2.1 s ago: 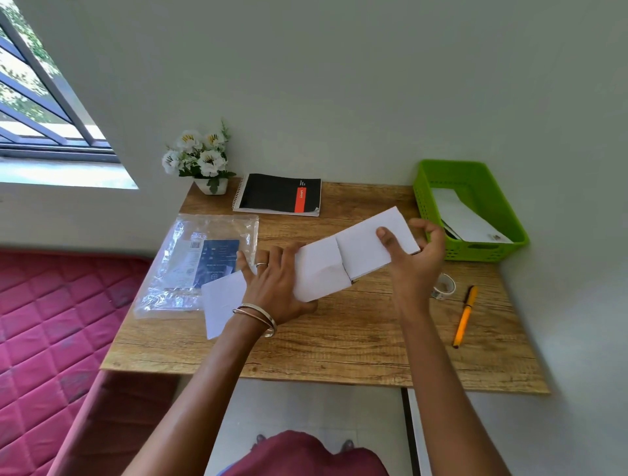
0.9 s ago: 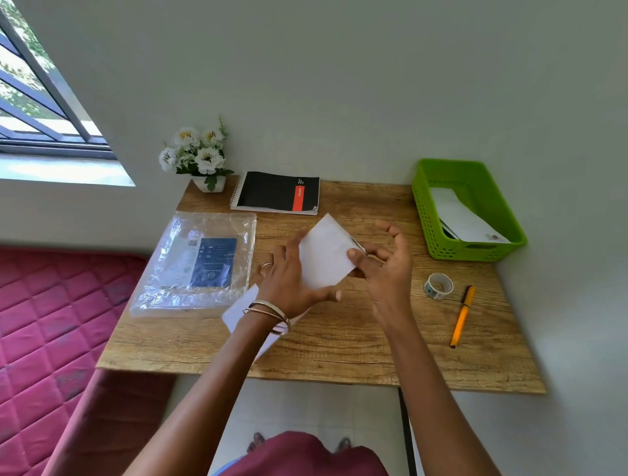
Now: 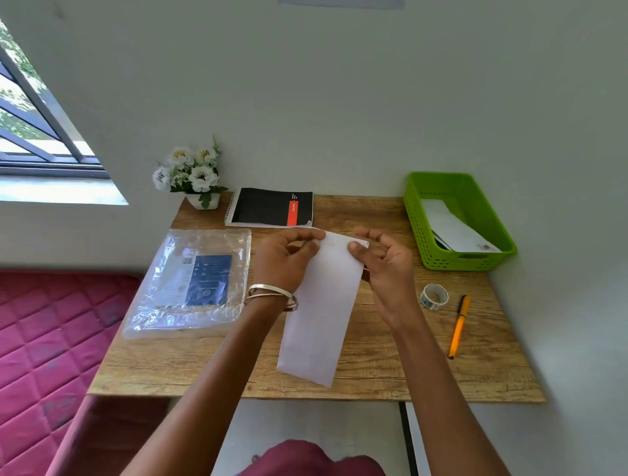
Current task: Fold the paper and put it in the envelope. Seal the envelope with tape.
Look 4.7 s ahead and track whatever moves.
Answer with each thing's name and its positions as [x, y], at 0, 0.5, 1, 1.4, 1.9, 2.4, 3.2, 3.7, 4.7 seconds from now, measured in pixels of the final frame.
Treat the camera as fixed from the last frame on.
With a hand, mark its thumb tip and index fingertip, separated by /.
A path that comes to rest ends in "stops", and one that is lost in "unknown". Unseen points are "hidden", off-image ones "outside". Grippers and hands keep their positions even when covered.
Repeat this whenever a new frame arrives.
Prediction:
white envelope: [323, 306] [341, 217] [326, 249] [325, 281] [326, 293] stops
small tape roll: [434, 296] [434, 296] [434, 296] [434, 296] [434, 296] [435, 293] [404, 273] [383, 253] [364, 258]
left hand: [315, 239]/[321, 233] [310, 204]/[313, 220] [275, 232]/[284, 231] [267, 267]/[259, 265] [272, 289]/[266, 275] [310, 284]/[314, 272] [394, 269]/[390, 260] [382, 271]/[374, 242] [356, 264]/[352, 256]
right hand: [351, 243]/[356, 229] [317, 253]/[306, 223] [387, 247]/[404, 246] [382, 289]/[381, 296] [377, 306]/[389, 295] [431, 305]/[439, 292] [393, 298]/[395, 286] [381, 275]/[383, 267] [359, 276]/[362, 265]

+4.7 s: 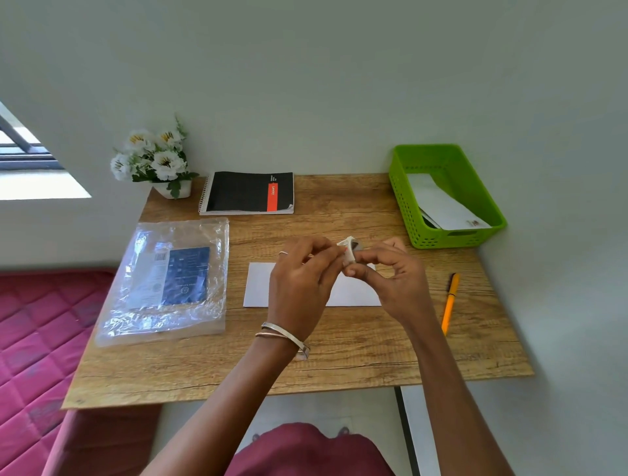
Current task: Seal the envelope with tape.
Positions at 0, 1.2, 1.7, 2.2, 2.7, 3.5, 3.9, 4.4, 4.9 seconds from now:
small tape roll: [347, 251] [359, 266] [356, 270] [395, 275] [415, 276] [420, 276] stops
small printed piece of tape: hidden hidden [341, 264] [333, 262] [332, 262] [347, 276] [352, 271] [354, 280] [372, 270]
left hand: [340, 255]/[336, 246] [344, 265]/[344, 260] [333, 262]/[334, 267] [320, 262]/[326, 263] [317, 264]/[324, 266] [328, 266]/[339, 267] [342, 271]/[342, 273] [349, 274]/[348, 282] [357, 275]/[355, 262]
right hand: [345, 267]/[347, 255] [342, 284]/[344, 265] [353, 282]/[356, 267] [389, 280]/[391, 274] [412, 290]/[412, 286] [352, 280]/[347, 274] [356, 277]/[359, 259] [360, 280]/[362, 275] [375, 267]/[384, 263]

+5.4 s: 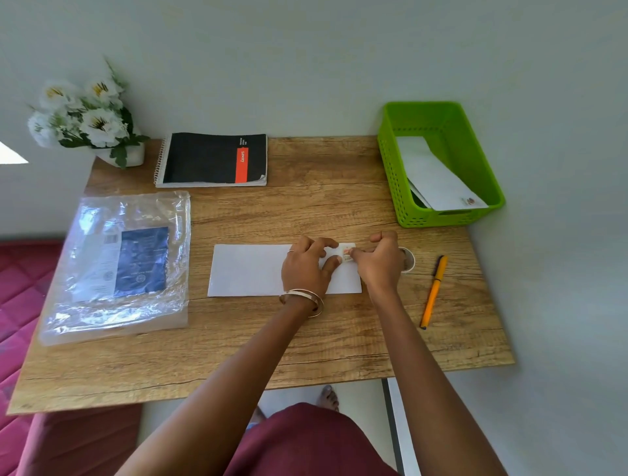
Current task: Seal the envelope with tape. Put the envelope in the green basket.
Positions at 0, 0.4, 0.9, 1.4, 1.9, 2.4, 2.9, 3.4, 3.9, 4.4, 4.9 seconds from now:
white envelope: [283, 270] [283, 269] [283, 270] [282, 270] [282, 269] [282, 269] [281, 269] [283, 271] [286, 276] [264, 250] [341, 208]
left hand: [338, 255]/[335, 245] [337, 254]/[339, 246] [337, 255]/[338, 245] [341, 253]/[337, 247] [341, 250]/[338, 243] [339, 252]/[337, 244] [330, 265]/[331, 246] [246, 264]/[210, 246] [224, 260]/[213, 252] [182, 207]/[179, 192] [323, 220]/[327, 219]
right hand: [349, 247]/[371, 239] [350, 246]/[372, 236] [348, 247]/[369, 239] [359, 243]/[367, 243] [352, 269]/[352, 241] [350, 289]/[354, 261] [352, 270]/[349, 242] [340, 263]/[360, 260] [336, 265]/[341, 262] [339, 257]/[349, 246] [397, 257]/[403, 237]

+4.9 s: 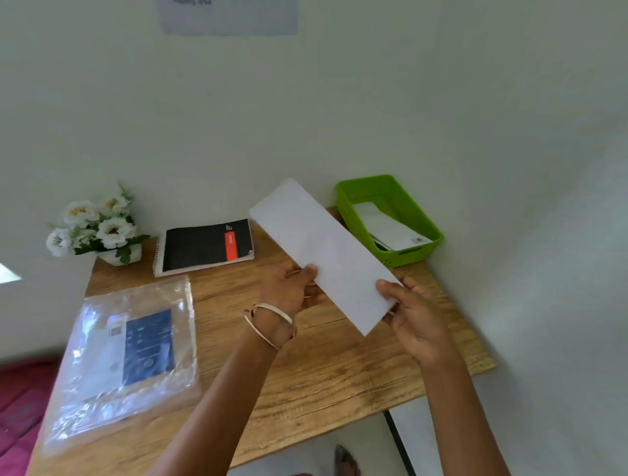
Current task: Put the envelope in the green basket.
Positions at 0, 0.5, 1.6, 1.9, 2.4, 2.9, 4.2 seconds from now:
white envelope: [327, 255] [409, 228] [393, 224] stops
small tape roll: [385, 295] [385, 295] [385, 294] [385, 296] [317, 281] [303, 248] [308, 219]
orange pen: [415, 317] [415, 317] [415, 318] [415, 313] [378, 311] [336, 242] [327, 225]
left hand: [315, 266]/[318, 266] [388, 245]/[382, 232] [398, 308]/[373, 272] [393, 308]/[375, 287] [330, 291]/[307, 276] [317, 256]/[293, 245] [313, 250]/[288, 228]
right hand: [376, 283]/[377, 269] [432, 233]/[435, 228] [418, 275]/[430, 276] [403, 315]/[422, 316] [365, 313]/[375, 298] [339, 251]/[339, 237] [327, 246]/[340, 234]

